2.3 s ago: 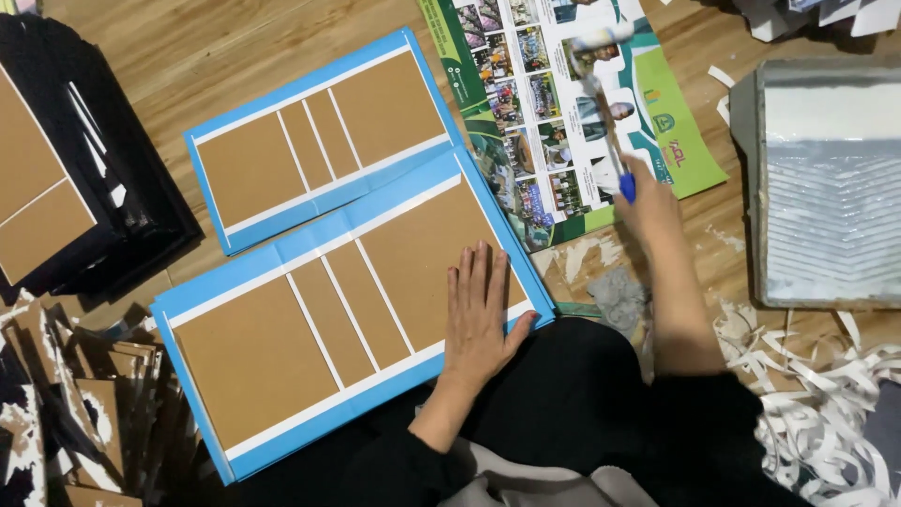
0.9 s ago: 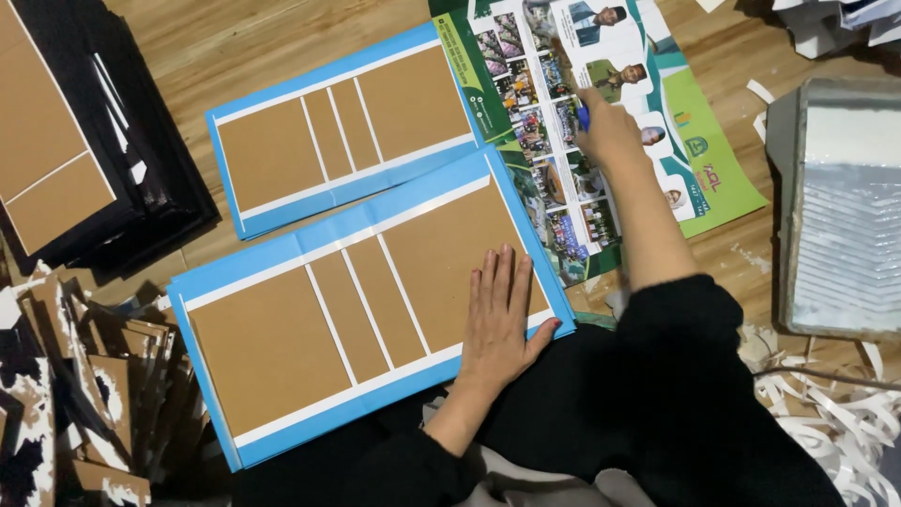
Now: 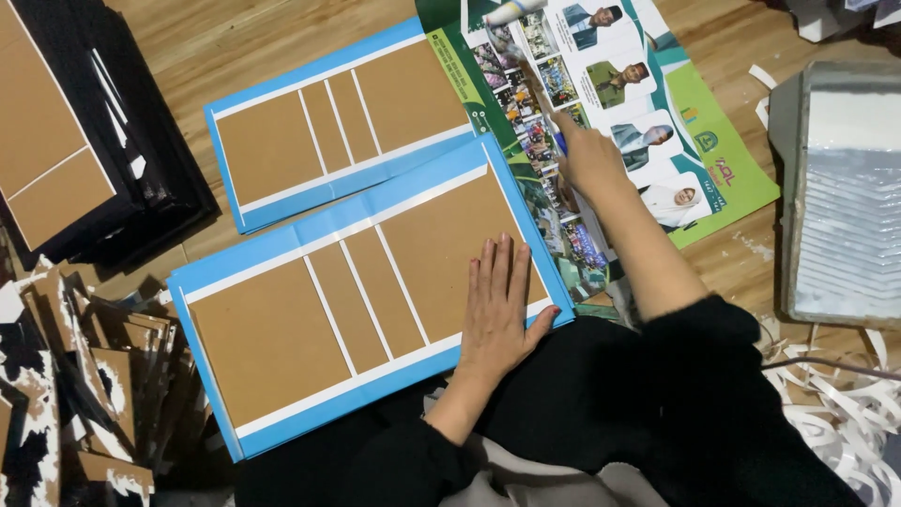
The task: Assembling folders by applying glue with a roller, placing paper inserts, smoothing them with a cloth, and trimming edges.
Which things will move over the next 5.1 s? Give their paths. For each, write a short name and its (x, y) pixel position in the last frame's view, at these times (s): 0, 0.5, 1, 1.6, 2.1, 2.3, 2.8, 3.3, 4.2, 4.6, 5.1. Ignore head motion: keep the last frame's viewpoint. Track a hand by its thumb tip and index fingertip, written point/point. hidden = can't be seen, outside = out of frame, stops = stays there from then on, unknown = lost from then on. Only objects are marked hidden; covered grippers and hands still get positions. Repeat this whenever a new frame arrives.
glue roller with blue handle: (542, 96) (550, 107) outside (894, 257) outside (828, 304) (679, 164) (746, 311) (741, 336) (737, 341) (644, 240)
left hand: (562, 305)/(528, 244) (562, 313)/(545, 258) (662, 295)/(618, 319) (632, 311)/(593, 301) (628, 309)/(588, 294) (613, 314)/(583, 290) (620, 310)/(593, 300) (621, 314)/(592, 297) (616, 310)/(592, 303) (619, 311)/(592, 303) (611, 307)/(591, 299)
right hand: (562, 158)/(554, 121) (574, 167)/(567, 131) outside (898, 337)/outside outside (879, 405)/(873, 340) (689, 233)/(684, 190) (766, 390)/(768, 331) (761, 423)/(761, 369) (755, 436)/(759, 381) (655, 310)/(653, 262)

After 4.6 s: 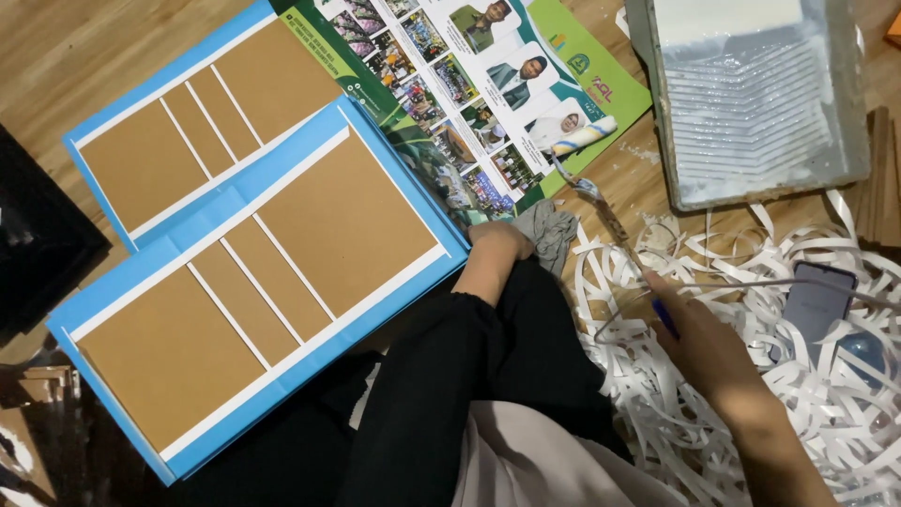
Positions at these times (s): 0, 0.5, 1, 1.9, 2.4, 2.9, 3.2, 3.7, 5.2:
glue roller with blue handle: (624, 242) (519, 171) (528, 176) (462, 119) (403, 65) (552, 244) (532, 220) (528, 222) (570, 283)
left hand: (529, 246)/(507, 246) (522, 245)/(506, 242) (518, 248)/(507, 239) (513, 242)/(510, 238) (500, 235)/(494, 232) (517, 253)/(502, 237) (514, 244)/(504, 236) (520, 246)/(510, 249) (393, 272)/(365, 237)
right hand: (654, 323)/(650, 272) (546, 234)/(534, 189) (559, 239)/(547, 196) (505, 179)/(483, 133) (443, 117)/(420, 79) (602, 317)/(580, 271) (580, 283)/(557, 239) (578, 281)/(550, 234) (613, 359)/(596, 300)

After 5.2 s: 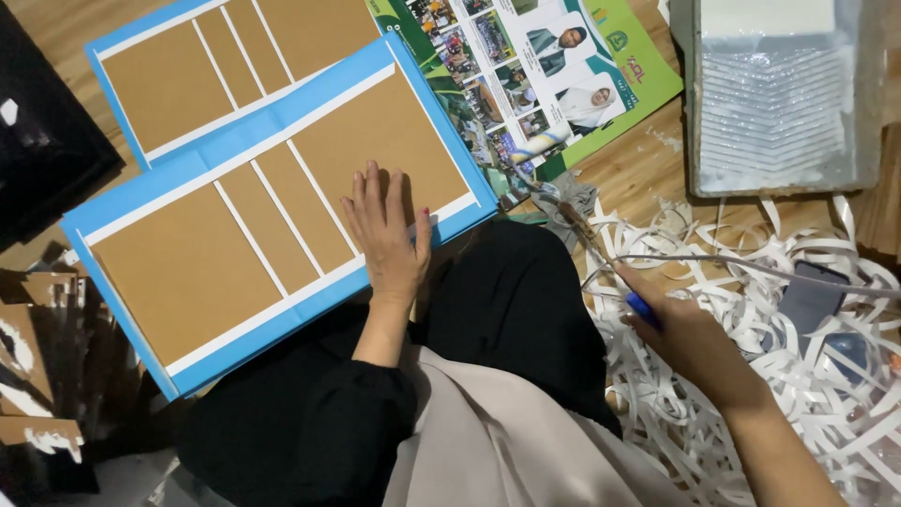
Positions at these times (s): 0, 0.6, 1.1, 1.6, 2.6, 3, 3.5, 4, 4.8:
glue roller with blue handle: (593, 245) (602, 235) (615, 191) (617, 194) (554, 58) outside outside outside outside
right hand: (626, 321)/(616, 264) (615, 303)/(614, 254) (601, 243)/(618, 199) (611, 236)/(626, 196) (557, 129)/(560, 73) (500, 50)/outside (528, 33)/outside (512, 3)/outside (671, 32)/outside

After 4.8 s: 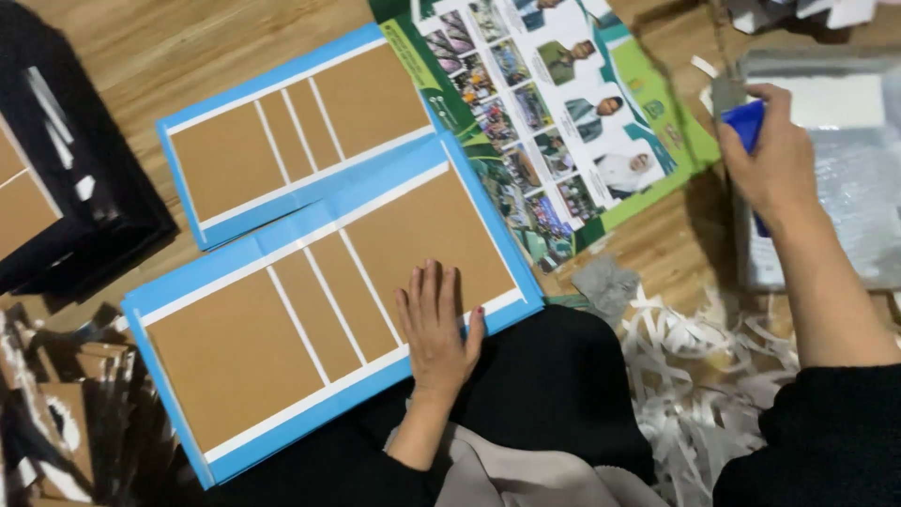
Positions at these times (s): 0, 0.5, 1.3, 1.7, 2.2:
glue roller with blue handle: (732, 85) (843, 245) (821, 248) stops
left hand: (477, 307)/(450, 268) (489, 295)/(470, 258) (567, 305)/(547, 263) (571, 298)/(549, 267) (572, 290)/(551, 272)
right hand: (722, 130)/(752, 92) (829, 287)/(869, 288) (556, 223)/(549, 216) (551, 209)/(553, 206) (555, 207)/(559, 203)

